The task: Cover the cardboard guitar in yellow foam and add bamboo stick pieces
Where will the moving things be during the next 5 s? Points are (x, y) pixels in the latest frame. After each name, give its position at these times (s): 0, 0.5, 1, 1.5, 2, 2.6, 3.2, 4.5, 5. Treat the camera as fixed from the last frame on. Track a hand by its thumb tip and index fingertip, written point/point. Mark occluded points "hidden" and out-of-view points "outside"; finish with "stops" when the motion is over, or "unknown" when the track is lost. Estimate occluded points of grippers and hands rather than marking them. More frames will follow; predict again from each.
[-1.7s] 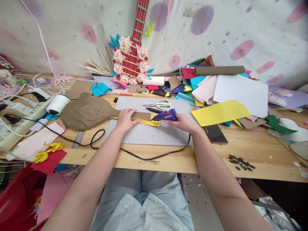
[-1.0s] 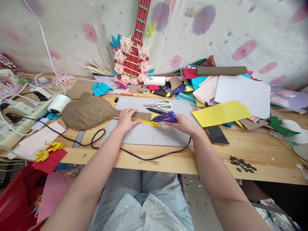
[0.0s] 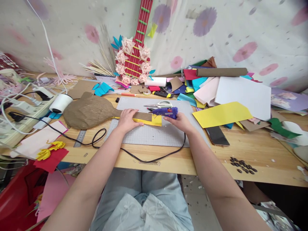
brown cardboard guitar with yellow foam: (99, 112) (98, 112) (98, 111) (97, 112) (97, 112) (96, 112) (92, 107) (91, 93) (81, 88)
blue hot glue gun: (167, 112) (185, 103) stops
white-handled scissors: (161, 105) (161, 105) (161, 105) (161, 105) (161, 105) (160, 105) (164, 100) (169, 110) (172, 121)
left hand: (143, 124)/(139, 110) (145, 124)/(148, 112) (148, 121)/(148, 110) (147, 121)/(147, 111) (147, 121)/(146, 111) (145, 122)/(145, 111) (139, 117)/(140, 105) (130, 113)/(139, 105) (127, 109)/(134, 98)
right hand: (164, 117)/(164, 115) (181, 106)/(182, 106) (164, 113)/(174, 96) (148, 123)/(149, 101) (147, 122)/(148, 102) (166, 106)/(164, 101) (167, 104)/(167, 100) (165, 115)/(170, 114) (169, 115)/(174, 115)

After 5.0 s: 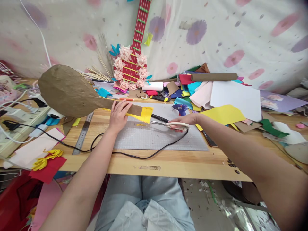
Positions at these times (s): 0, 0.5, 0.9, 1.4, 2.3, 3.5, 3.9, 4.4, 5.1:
brown cardboard guitar with yellow foam: (81, 95) (84, 96) (86, 96) (91, 100) (95, 105) (96, 106) (95, 105) (95, 105) (98, 105)
white-handled scissors: (171, 125) (165, 121) (167, 121) (167, 124) (172, 128) (160, 127) (159, 126) (158, 126) (164, 124)
left hand: (126, 114)/(133, 103) (127, 113)/(134, 102) (127, 115)/(134, 104) (131, 119)/(138, 109) (145, 119)/(146, 120) (145, 119)/(146, 119) (144, 119)/(146, 119) (144, 119)/(145, 119) (145, 117)/(146, 117)
right hand: (167, 119)/(172, 119) (162, 120)/(168, 118) (164, 123)/(169, 129) (163, 127)/(169, 131) (172, 135)/(177, 128) (159, 133)/(165, 124) (159, 132)/(165, 124) (157, 133)/(162, 124) (163, 130)/(169, 124)

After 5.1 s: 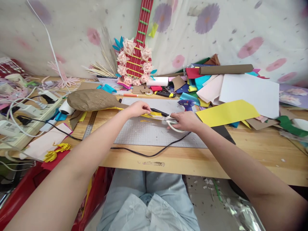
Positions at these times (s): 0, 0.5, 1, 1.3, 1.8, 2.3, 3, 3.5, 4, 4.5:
brown cardboard guitar with yellow foam: (102, 101) (103, 102) (103, 102) (102, 102) (104, 102) (104, 102) (104, 102) (104, 102) (108, 105) (108, 105)
white-handled scissors: (168, 120) (159, 120) (159, 121) (159, 122) (160, 121) (160, 121) (160, 120) (158, 117) stops
thin yellow foam strip: hidden hidden hidden hidden hidden hidden hidden hidden (151, 125) (153, 119)
left hand: (149, 113)/(150, 113) (151, 114)/(152, 114) (143, 116)/(143, 116) (145, 114)/(145, 115) (147, 113)/(147, 114) (146, 114)/(146, 114) (146, 114)/(144, 113) (139, 112)/(139, 113) (141, 113)/(141, 115) (142, 112)/(142, 114)
right hand: (167, 126)/(173, 120) (157, 126)/(163, 117) (156, 126)/(163, 119) (157, 127)/(163, 118) (158, 126)/(164, 118) (159, 126)/(165, 118) (159, 125)/(165, 118) (157, 125)/(163, 117) (156, 126)/(162, 118) (161, 122)/(164, 116)

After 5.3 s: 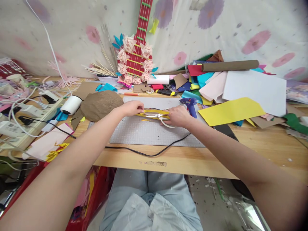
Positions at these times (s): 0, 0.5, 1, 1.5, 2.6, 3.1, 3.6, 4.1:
brown cardboard guitar with yellow foam: (108, 105) (108, 105) (109, 105) (108, 105) (106, 106) (99, 104) (90, 98) (90, 97)
thin yellow foam strip: (155, 112) (153, 111) (153, 111) (154, 112) (153, 115) (158, 117) (163, 114) (163, 113)
left hand: (143, 113)/(141, 112) (138, 113)/(138, 113) (139, 113)/(139, 113) (139, 112)/(140, 113) (130, 116)/(133, 107) (131, 116)/(133, 108) (133, 116)/(133, 112) (133, 116)/(134, 113)
right hand: (160, 122)/(166, 115) (155, 123)/(160, 114) (155, 121)/(158, 113) (156, 120)/(159, 114) (158, 119)/(161, 114) (159, 119)/(164, 115) (161, 119)/(167, 115) (160, 120)/(165, 115)

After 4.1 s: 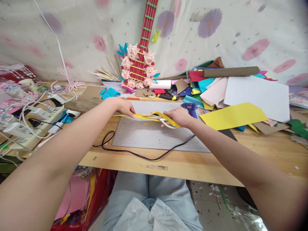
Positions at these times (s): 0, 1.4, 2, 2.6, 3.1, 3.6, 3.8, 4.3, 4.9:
brown cardboard guitar with yellow foam: (95, 101) (95, 102) (94, 102) (109, 133) (106, 129) (108, 123) stops
white-handled scissors: (161, 119) (156, 118) (156, 118) (157, 121) (152, 121) (158, 118) (153, 118) (151, 116) (150, 116)
thin yellow foam strip: (165, 117) (165, 123) (165, 121) (159, 126) (145, 138) (148, 141) (147, 143) (149, 141) (154, 141)
left hand: (135, 120)/(136, 117) (135, 120)/(136, 117) (135, 120)/(136, 117) (127, 133)/(132, 113) (122, 129)/(131, 113) (123, 126)/(133, 114) stops
right hand: (162, 124)/(166, 119) (156, 125)/(162, 118) (156, 125)/(161, 117) (159, 126)/(162, 120) (155, 126)/(156, 118) (162, 122)/(164, 116) (157, 122)/(158, 116) (156, 120)/(157, 114) (155, 120)/(156, 115)

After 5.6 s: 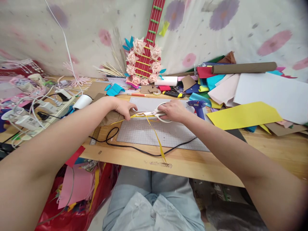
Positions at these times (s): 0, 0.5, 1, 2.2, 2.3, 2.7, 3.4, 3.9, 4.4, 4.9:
brown cardboard guitar with yellow foam: (113, 117) (113, 117) (112, 117) (120, 119) (120, 119) (115, 116) (106, 115) (109, 118) stops
white-handled scissors: (154, 113) (155, 113) (156, 112) (169, 108) (169, 107) (170, 107) (171, 107) (166, 104) (156, 101) (157, 102)
thin yellow foam strip: (158, 138) (159, 138) (160, 139) (134, 102) (138, 105) (147, 112) (143, 113) (140, 108) (147, 111) (148, 111)
left hand: (128, 120)/(138, 110) (128, 120)/(138, 111) (127, 120)/(137, 110) (130, 96)/(127, 97) (126, 93)/(119, 90) (147, 118)/(148, 108) (140, 120)/(141, 115) (141, 108)/(142, 106) (150, 116)/(145, 113) (149, 114)/(144, 114)
right hand: (160, 116)/(161, 112) (160, 116)/(162, 112) (162, 115)/(163, 111) (167, 110)/(172, 111) (168, 110)/(172, 111) (169, 110)/(173, 111) (169, 110)/(174, 111) (168, 107)/(172, 106) (159, 103)/(161, 99) (165, 106)/(165, 105)

